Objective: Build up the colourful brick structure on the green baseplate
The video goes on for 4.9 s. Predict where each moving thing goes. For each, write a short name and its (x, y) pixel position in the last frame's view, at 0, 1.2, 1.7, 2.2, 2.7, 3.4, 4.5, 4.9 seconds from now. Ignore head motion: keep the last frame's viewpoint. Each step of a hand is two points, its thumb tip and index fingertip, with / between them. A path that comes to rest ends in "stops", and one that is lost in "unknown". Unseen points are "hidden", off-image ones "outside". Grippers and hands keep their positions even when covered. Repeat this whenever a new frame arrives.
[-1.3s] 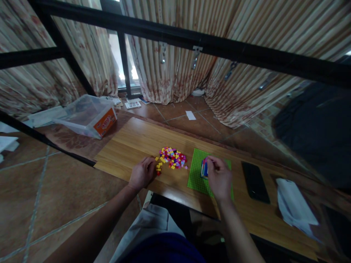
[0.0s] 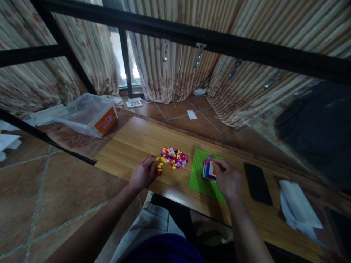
small red brick: (159, 173) (159, 173) (159, 173) (159, 173) hidden hidden (187, 169) (206, 165)
left hand: (155, 163)/(157, 164) (155, 163)/(157, 164) (155, 163)/(157, 164) (155, 163)/(157, 164) (157, 177)/(157, 167) (161, 175)/(166, 165) (185, 169)/(189, 171) (205, 165)/(208, 166)
right hand: (215, 162)/(211, 162) (208, 159)/(208, 158) (220, 155)/(215, 155) (243, 184)/(239, 182) (240, 203)/(234, 198) (242, 202)/(237, 197) (250, 192)/(245, 189) (239, 188)/(232, 186)

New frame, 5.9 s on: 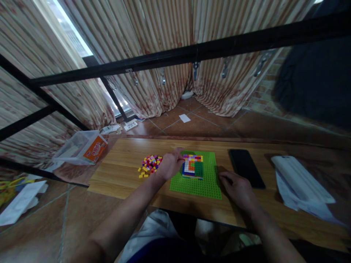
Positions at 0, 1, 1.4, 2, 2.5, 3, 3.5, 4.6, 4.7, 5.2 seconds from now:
small purple brick: hidden hidden hidden hidden hidden hidden (174, 165) (187, 159) stops
left hand: (182, 161)/(186, 152) (188, 161)/(184, 156) (163, 166)/(162, 161) (147, 178)/(151, 176) (150, 171)/(152, 172) (154, 166)/(156, 166) (176, 166)/(177, 167) (185, 161)/(188, 161) (185, 162)/(188, 161) (185, 165)/(184, 156)

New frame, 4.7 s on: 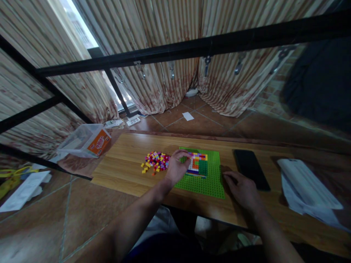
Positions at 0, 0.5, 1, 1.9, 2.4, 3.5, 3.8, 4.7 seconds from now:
small yellow brick: hidden hidden hidden (142, 174) hidden (193, 157) (195, 156) hidden
left hand: (189, 159)/(192, 159) (188, 162)/(188, 154) (190, 155)/(190, 152) (167, 167)/(168, 163) (153, 177)/(156, 176) (191, 160)/(198, 161) (193, 160)/(198, 161) (191, 160)/(192, 152)

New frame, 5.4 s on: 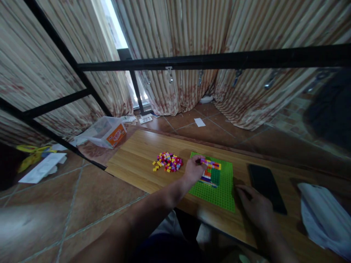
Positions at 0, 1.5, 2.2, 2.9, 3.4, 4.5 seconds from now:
left hand: (205, 166)/(206, 159) (180, 161)/(184, 165) (198, 167)/(201, 168) (201, 167)/(202, 166) (200, 167)/(202, 167) (155, 172)/(157, 171)

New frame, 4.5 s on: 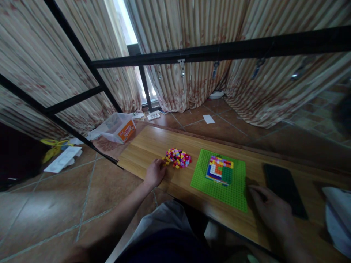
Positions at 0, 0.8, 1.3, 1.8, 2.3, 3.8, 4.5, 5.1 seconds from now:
small yellow brick: (164, 162) (207, 167) (212, 162) hidden hidden hidden hidden hidden
left hand: (164, 167)/(166, 167) (204, 169)/(209, 169) (208, 164)/(211, 166) (219, 164)/(222, 165) (217, 162)/(220, 164) (222, 164)/(222, 161) (223, 164)/(221, 157) (163, 163)/(165, 161)

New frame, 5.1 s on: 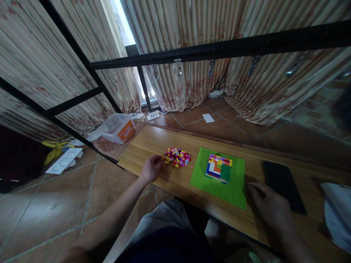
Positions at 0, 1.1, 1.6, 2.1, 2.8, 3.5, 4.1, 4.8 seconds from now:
small yellow brick: (167, 162) (206, 164) (215, 160) hidden hidden hidden hidden hidden
left hand: (163, 162)/(164, 160) (204, 167)/(208, 167) (214, 163)/(216, 162) (218, 164)/(218, 165) (217, 162)/(218, 163) (216, 166)/(218, 164) (206, 169)/(209, 158) (178, 167)/(179, 164)

